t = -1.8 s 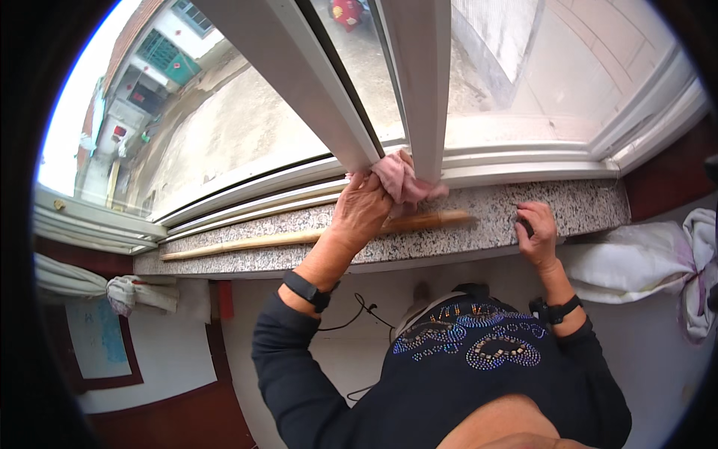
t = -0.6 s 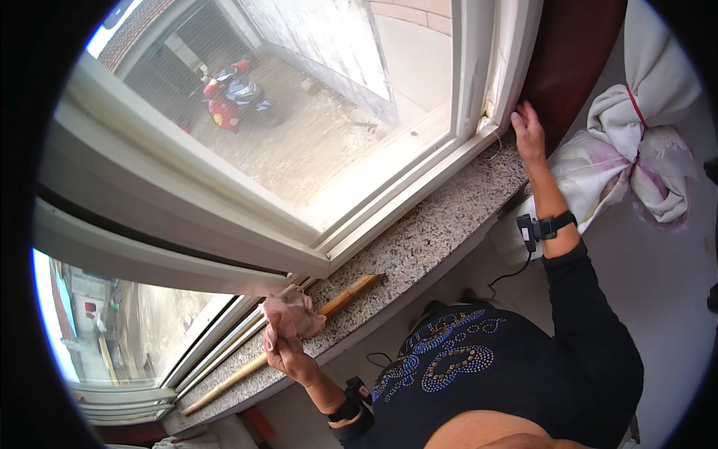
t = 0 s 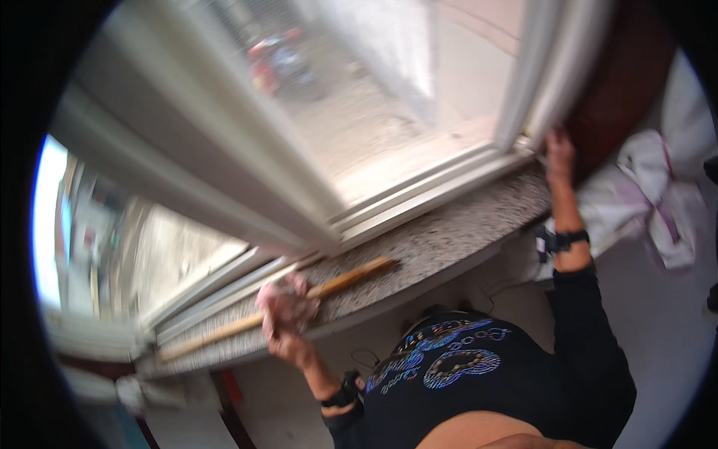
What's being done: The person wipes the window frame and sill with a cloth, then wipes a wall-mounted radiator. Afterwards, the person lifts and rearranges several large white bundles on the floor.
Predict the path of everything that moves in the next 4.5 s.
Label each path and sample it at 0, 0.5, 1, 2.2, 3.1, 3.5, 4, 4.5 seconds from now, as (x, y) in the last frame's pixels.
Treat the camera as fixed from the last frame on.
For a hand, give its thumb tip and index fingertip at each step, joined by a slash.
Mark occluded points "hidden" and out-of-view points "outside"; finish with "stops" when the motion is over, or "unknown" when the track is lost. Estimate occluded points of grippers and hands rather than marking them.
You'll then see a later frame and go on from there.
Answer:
pink cloth: (286, 303) (272, 315) (269, 318) (320, 242) (356, 227) (479, 167) (488, 152) (534, 31)
white-framed sliding window screen: (348, 95) (314, 128) (182, 221) (162, 264) stops
left hand: (273, 317)/(271, 292) (264, 334)/(253, 322) (263, 336)/(249, 322) (325, 283)/(311, 267) (329, 281)/(315, 268) (328, 280)/(312, 267) (326, 280)/(312, 267) (333, 277)/(318, 264)
right hand: (549, 129)/(552, 126) (518, 150)/(519, 137) (379, 238)/(366, 203) (319, 262)/(310, 255) (359, 232)/(359, 227) (492, 170)/(488, 159) (487, 161)/(492, 156) (516, 34)/(526, 23)

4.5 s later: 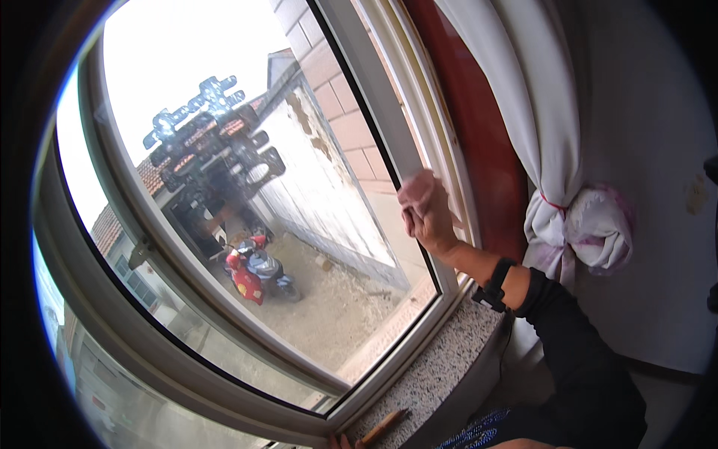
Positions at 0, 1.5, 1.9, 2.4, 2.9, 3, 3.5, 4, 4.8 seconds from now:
pink cloth: (416, 194) (448, 311) (389, 382) (355, 430) (439, 338) (412, 363) (403, 375) (463, 266) (467, 288)
left hand: (358, 441)/(342, 435) (365, 443)/(352, 442) (370, 442)/(357, 443) (370, 446)/(360, 446) (373, 443)/(358, 443) (372, 444)/(358, 444) (366, 448)/(355, 448) stops
right hand: (406, 206)/(408, 192) (442, 322)/(445, 314) (399, 389)/(388, 385) (370, 435)/(352, 435) (436, 342)/(431, 338) (419, 364)/(411, 360) (413, 387)/(411, 386) (470, 272)/(462, 263) (465, 290)/(458, 288)

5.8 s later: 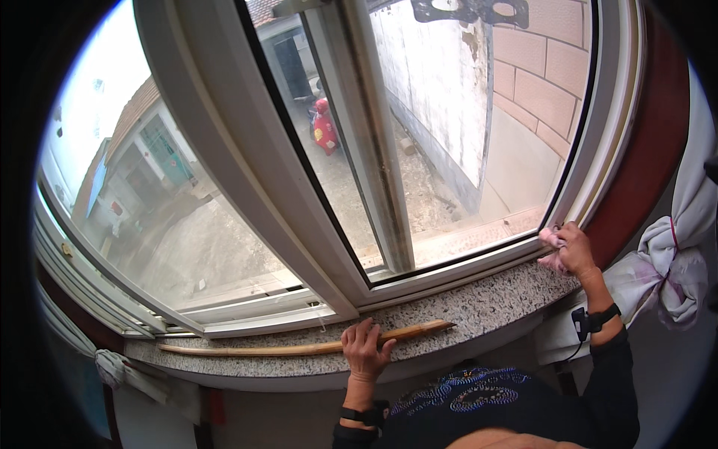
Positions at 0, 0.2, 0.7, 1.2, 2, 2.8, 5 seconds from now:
pink cloth: (552, 246) (506, 247) (528, 221) (607, 105) hidden hidden (585, 121)
left hand: (396, 337)/(378, 328) (393, 340)/(375, 328) (379, 342)/(358, 323) (386, 339)/(368, 325) (401, 341)/(384, 327) (401, 347)/(387, 333) (391, 341)/(373, 330)
right hand: (558, 242)/(556, 240) (503, 273)/(508, 246) (540, 226)/(535, 222) (613, 98)/(614, 81) unknown

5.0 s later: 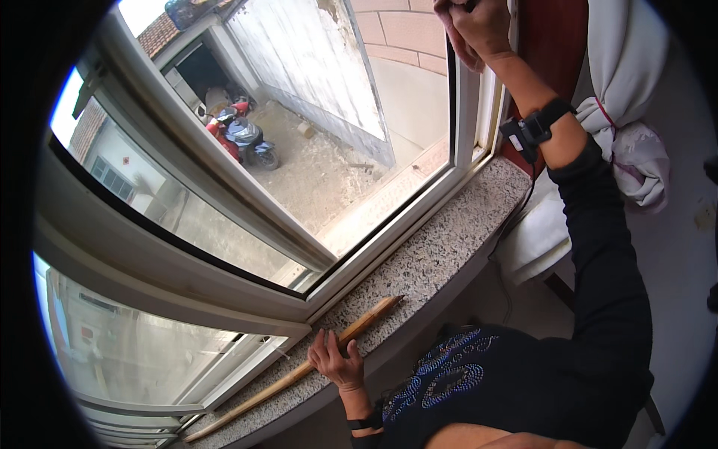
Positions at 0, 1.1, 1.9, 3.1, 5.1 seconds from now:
pink cloth: (458, 28) (492, 24) hidden (506, 125) (366, 282)
white-framed sliding window screen: (135, 337) (135, 337) (138, 360) (345, 142) (331, 173)
white-framed sliding glass pane: (280, 135) (280, 135) (280, 135) (280, 135) (309, 188)
left hand: (352, 339)/(332, 334) (365, 335)/(338, 327) (285, 316)/(264, 326) (375, 271)/(346, 261) (298, 423)/(282, 419)
right hand: outside (488, 6)/(486, 8) unknown

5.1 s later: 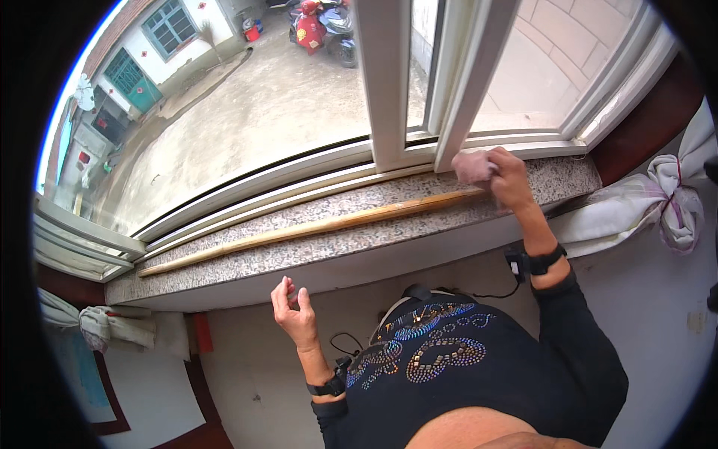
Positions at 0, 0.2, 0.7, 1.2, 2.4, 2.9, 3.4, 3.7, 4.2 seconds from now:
pink cloth: (473, 167) (448, 156) (561, 172) (414, 218) (148, 264) (174, 267) (174, 269) (173, 269) (170, 274)
long wooden stick: (314, 228) (314, 228) (294, 247) (257, 229) (225, 234) stops
white-framed sliding glass pane: (499, 62) (498, 53) (468, 100) (468, 100) (468, 100) hidden hidden hidden hidden
white-framed sliding glass pane: (84, 230) (84, 230) (84, 230) (84, 230) (84, 230) (85, 229) (90, 226) (90, 215) (88, 193)
left hand: (300, 289)/(285, 277) (296, 288)/(275, 275) (297, 253)/(284, 229) (282, 238)/(269, 222) (159, 301)/(149, 295) (183, 275)/(169, 261) (180, 273)/(170, 264) (178, 273)/(170, 265) (171, 277)/(166, 268)
right hand: (491, 169)/(486, 157) (463, 157)/(465, 139) (571, 166)/(559, 160) (435, 192)/(418, 201) (152, 262)/(137, 254) (88, 226)/(85, 219) (87, 222)/(86, 215) (91, 214)/(88, 210) (100, 201)/(94, 202)

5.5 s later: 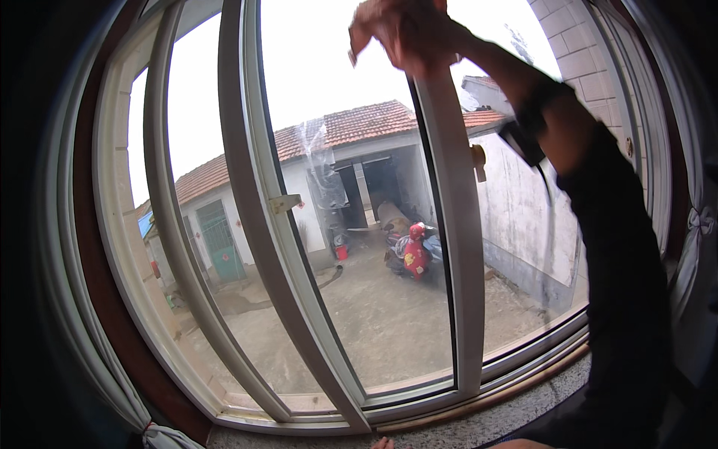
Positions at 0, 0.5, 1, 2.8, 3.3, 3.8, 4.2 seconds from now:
pink cloth: (387, 31) (414, 97) (278, 80) (352, 39) (334, 392) (353, 409) (364, 418)
right hand: (395, 62)/(388, 58) (406, 101)/(398, 74) (263, 79)/(247, 40) outside (350, 378)/(316, 379) unknown

